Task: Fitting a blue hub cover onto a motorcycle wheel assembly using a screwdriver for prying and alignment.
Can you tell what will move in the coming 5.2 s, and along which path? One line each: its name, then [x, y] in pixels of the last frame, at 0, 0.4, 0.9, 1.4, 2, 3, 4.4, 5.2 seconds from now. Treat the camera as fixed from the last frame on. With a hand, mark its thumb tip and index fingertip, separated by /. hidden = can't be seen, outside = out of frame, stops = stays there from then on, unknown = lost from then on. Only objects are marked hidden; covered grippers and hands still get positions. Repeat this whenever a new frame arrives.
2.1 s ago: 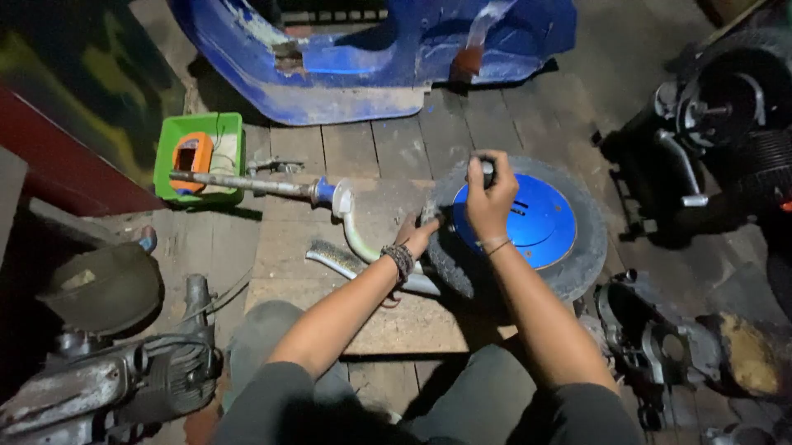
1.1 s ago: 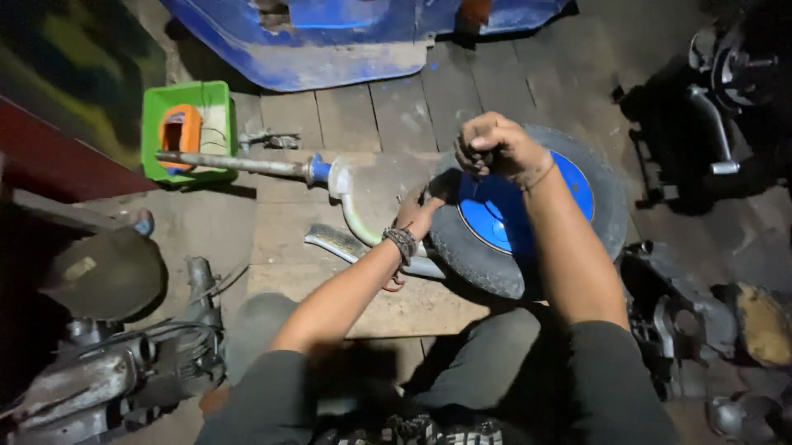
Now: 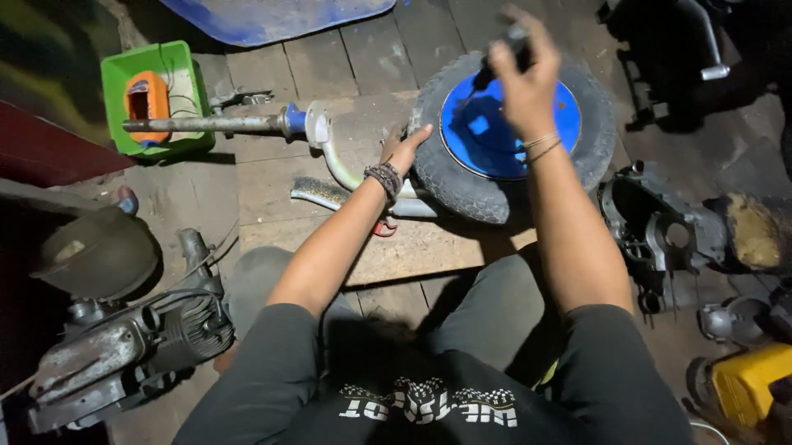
black-handled screwdriver: [501, 59] [631, 92] [636, 104] [568, 102] [535, 94] [527, 97] [499, 85] [502, 83]
left hand: [429, 128]/[402, 126] [428, 116]/[392, 112] [443, 125]/[438, 119] [445, 134]/[428, 107] [443, 131]/[416, 100] [439, 124]/[391, 114] [455, 128]/[413, 125] [454, 124]/[407, 122]
right hand: [495, 49]/[503, 11] [659, 67]/[665, 48] [648, 84]/[655, 65] [564, 96]/[573, 63] [500, 91]/[540, 71] [520, 79]/[522, 60] [476, 76]/[486, 61] [489, 68]/[489, 75]

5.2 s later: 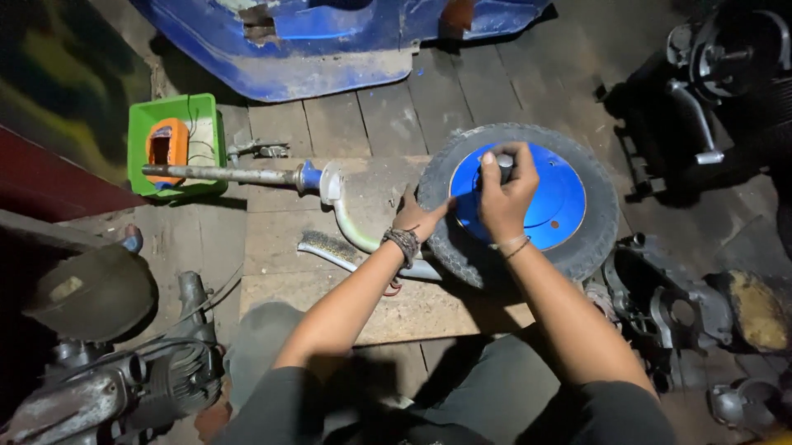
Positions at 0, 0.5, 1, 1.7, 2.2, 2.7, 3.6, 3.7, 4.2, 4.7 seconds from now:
black-handled screwdriver: [504, 167] [484, 169] [484, 171] [484, 184] [489, 172] [492, 163] [490, 184] [478, 181] [482, 182] [504, 165]
left hand: [456, 193]/[411, 185] [452, 189]/[419, 184] [444, 194]/[416, 185] [443, 207]/[435, 202] [439, 202]/[416, 197] [435, 205]/[423, 197] [437, 207]/[430, 202] [438, 203]/[415, 201] [473, 194]/[482, 183] [480, 227]/[468, 186]
right hand: [491, 153]/[491, 158] [458, 154]/[468, 169] [467, 162]/[471, 167] [487, 173]/[494, 179] [471, 168]/[483, 172] [475, 157]/[480, 155] [503, 170]/[502, 175] [473, 169]/[472, 165] [470, 173]/[472, 157] [485, 177]/[509, 156]

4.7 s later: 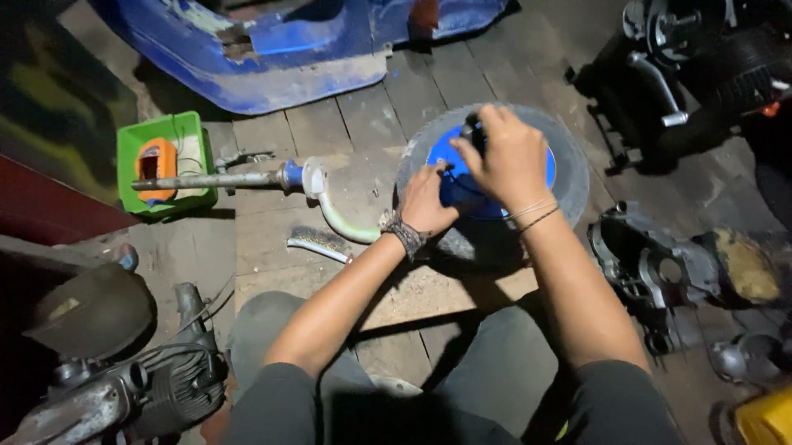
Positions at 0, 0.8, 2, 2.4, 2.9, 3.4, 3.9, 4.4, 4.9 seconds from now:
black-handled screwdriver: [473, 133] [459, 142] [447, 150] [441, 143] [461, 146] [456, 154] [445, 151] [438, 145] [447, 149]
left hand: [463, 204]/[448, 166] [452, 185]/[457, 172] [452, 184]/[455, 178] [459, 180]/[456, 172] [449, 196]/[451, 192] [456, 189]/[449, 199] [456, 186]/[454, 180] [459, 192]/[454, 180] [465, 195]/[454, 192]
right hand: [457, 148]/[476, 124] [444, 145]/[467, 130] [440, 157]/[430, 126] [421, 149]/[437, 139] [448, 127]/[448, 132] [433, 138]/[455, 151] [431, 129]/[438, 142] [439, 124]/[427, 129] [421, 143]/[425, 142]

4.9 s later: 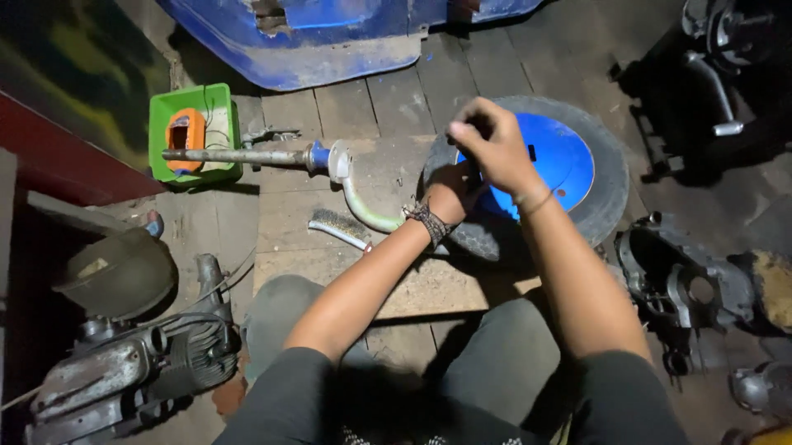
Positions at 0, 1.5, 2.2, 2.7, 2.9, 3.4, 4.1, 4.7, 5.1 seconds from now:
black-handled screwdriver: [476, 136] [490, 134] [484, 144] [473, 139] [459, 138] [469, 141] [483, 130] [462, 150] [466, 135]
left hand: [487, 186]/[476, 181] [475, 185]/[487, 160] [479, 181]/[478, 177] [480, 180]/[473, 172] [475, 191]/[459, 190] [480, 180]/[475, 171] [475, 187]/[477, 171] [480, 180]/[466, 172] [482, 184]/[472, 163]
right hand: [449, 127]/[454, 127] [486, 106]/[494, 129] [477, 125]/[476, 144] [466, 114]/[475, 139] [445, 111]/[450, 139] [456, 103]/[458, 135] [485, 109]/[478, 98] [443, 153]/[442, 138] [472, 99]/[453, 118]

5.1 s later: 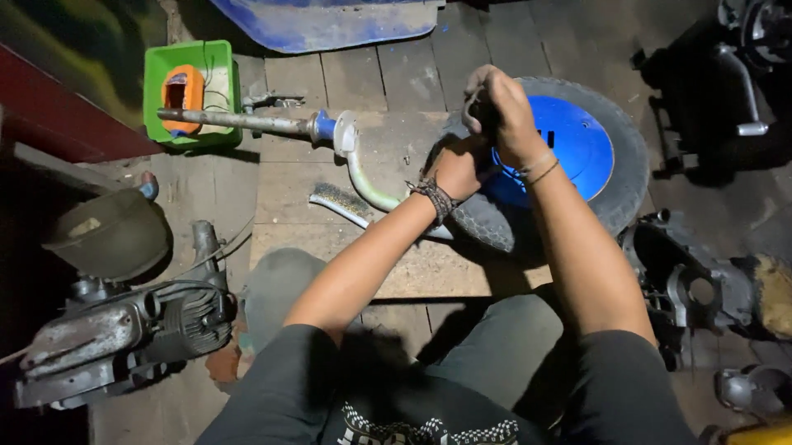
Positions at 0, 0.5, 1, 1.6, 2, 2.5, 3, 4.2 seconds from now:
black-handled screwdriver: [483, 114] [491, 112] [490, 111] [483, 114] [508, 100] [499, 106] [489, 111] [565, 96]
left hand: [492, 167]/[484, 144] [486, 160]/[484, 142] [481, 162]/[473, 153] [483, 162]/[477, 145] [482, 165]/[476, 145] [482, 164]/[480, 142] [482, 165]/[480, 146] [455, 120]/[449, 120]
right hand: [492, 74]/[470, 94] [519, 68]/[468, 88] [473, 107]/[475, 80] [484, 103]/[475, 82] [505, 97]/[508, 74] [493, 112]/[500, 74] [481, 120]/[480, 87] [568, 109]/[598, 75]

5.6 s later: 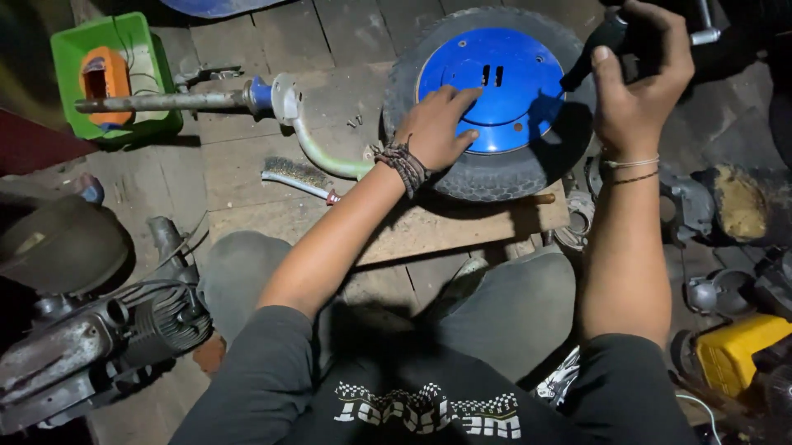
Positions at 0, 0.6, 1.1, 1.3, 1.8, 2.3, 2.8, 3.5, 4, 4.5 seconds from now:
black-handled screwdriver: [594, 52] [630, 48] [637, 33] [637, 33] [632, 27] [619, 36] [576, 52] [500, 58] [488, 57] [469, 65]
left hand: [469, 133]/[477, 90] [464, 118]/[465, 91] [460, 119]/[466, 95] [455, 113]/[463, 83] [486, 134]/[493, 108] [472, 131]/[474, 113] [460, 121]/[456, 98] [417, 100]/[371, 88] [425, 112]/[386, 109] [419, 101]/[384, 105]
right hand: [603, 52]/[629, 8] [640, 46]/[673, 7] [645, 34]/outside [645, 35]/outside [639, 34]/outside [628, 34]/outside [580, 56]/[606, 11] [483, 39]/[482, 31] [474, 36]/[467, 41] [437, 60]/[452, 82]

